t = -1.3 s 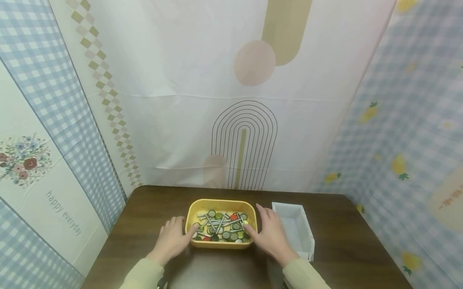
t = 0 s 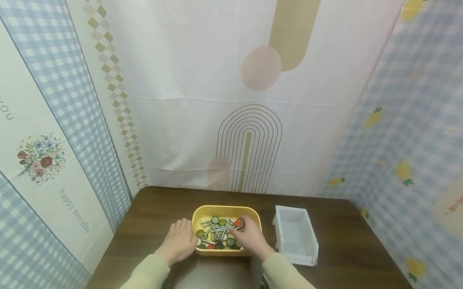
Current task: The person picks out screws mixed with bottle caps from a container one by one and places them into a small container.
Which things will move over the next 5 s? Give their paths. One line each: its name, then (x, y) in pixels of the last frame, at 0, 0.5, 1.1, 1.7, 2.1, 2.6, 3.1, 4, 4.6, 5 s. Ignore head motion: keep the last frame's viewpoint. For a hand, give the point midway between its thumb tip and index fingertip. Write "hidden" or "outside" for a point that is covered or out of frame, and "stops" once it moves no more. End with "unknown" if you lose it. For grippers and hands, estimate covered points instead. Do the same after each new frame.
long silver screw: (224, 231) (224, 231) (225, 230) (226, 229) (228, 228) (243, 223) (274, 218) (284, 233) (285, 238) (285, 238)
right hand: (237, 222) (231, 230) (228, 231) (230, 228) (231, 228) (245, 222) (275, 215) (286, 229) stops

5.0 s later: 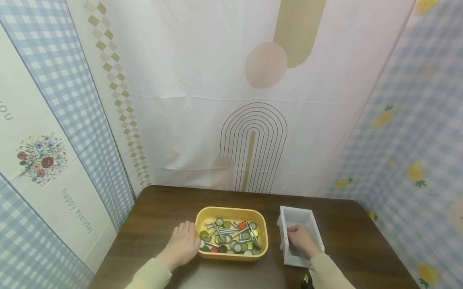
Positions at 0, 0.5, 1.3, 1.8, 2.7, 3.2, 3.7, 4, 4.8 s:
long silver screw: (239, 233) (239, 233) (239, 233) (239, 233) (238, 234) (236, 233) (243, 230) (250, 225) (272, 220)
right hand: (288, 233) (291, 229) (259, 217) (242, 228) (242, 230) (241, 229) (248, 223) (253, 221) (273, 216)

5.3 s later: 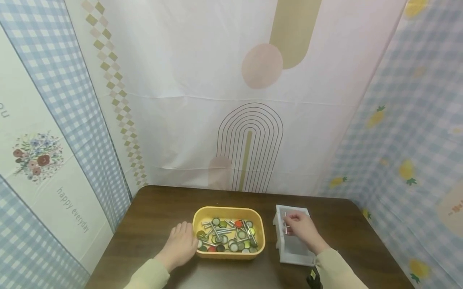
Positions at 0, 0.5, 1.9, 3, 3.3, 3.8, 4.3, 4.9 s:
long silver screw: (286, 223) (288, 233) (287, 238) hidden hidden hidden (285, 240) (285, 240)
right hand: (286, 219) (290, 229) (288, 232) (273, 213) (262, 215) (247, 226) stops

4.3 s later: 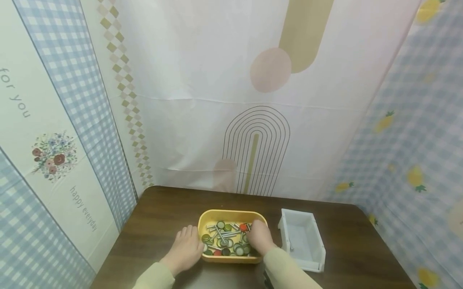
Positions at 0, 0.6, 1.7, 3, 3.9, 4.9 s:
long silver screw: hidden hidden (247, 223) (269, 222) (291, 226) (292, 238)
right hand: (252, 232) (253, 230) (248, 226) (270, 222) (292, 225) (295, 238)

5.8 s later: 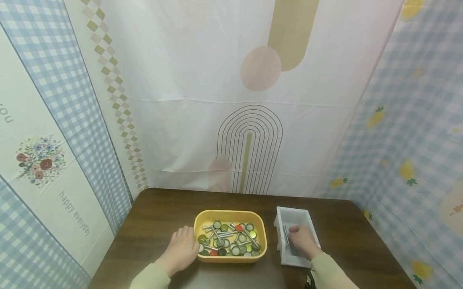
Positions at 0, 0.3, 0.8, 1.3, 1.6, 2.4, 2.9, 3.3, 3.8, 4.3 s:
long silver screw: (250, 238) (250, 238) (250, 238) (250, 238) (249, 236) (247, 233) (245, 228) (252, 220) (269, 228) (283, 227)
right hand: (292, 233) (291, 227) (276, 215) (248, 226) (244, 229) (250, 235) (246, 232) (251, 222) (267, 217) (281, 218)

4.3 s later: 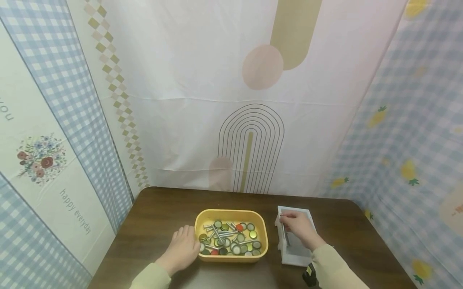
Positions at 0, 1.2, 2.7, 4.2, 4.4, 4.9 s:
long silver screw: (284, 226) (287, 236) hidden (301, 237) stops
right hand: (282, 217) (290, 231) (292, 226) (247, 241) stops

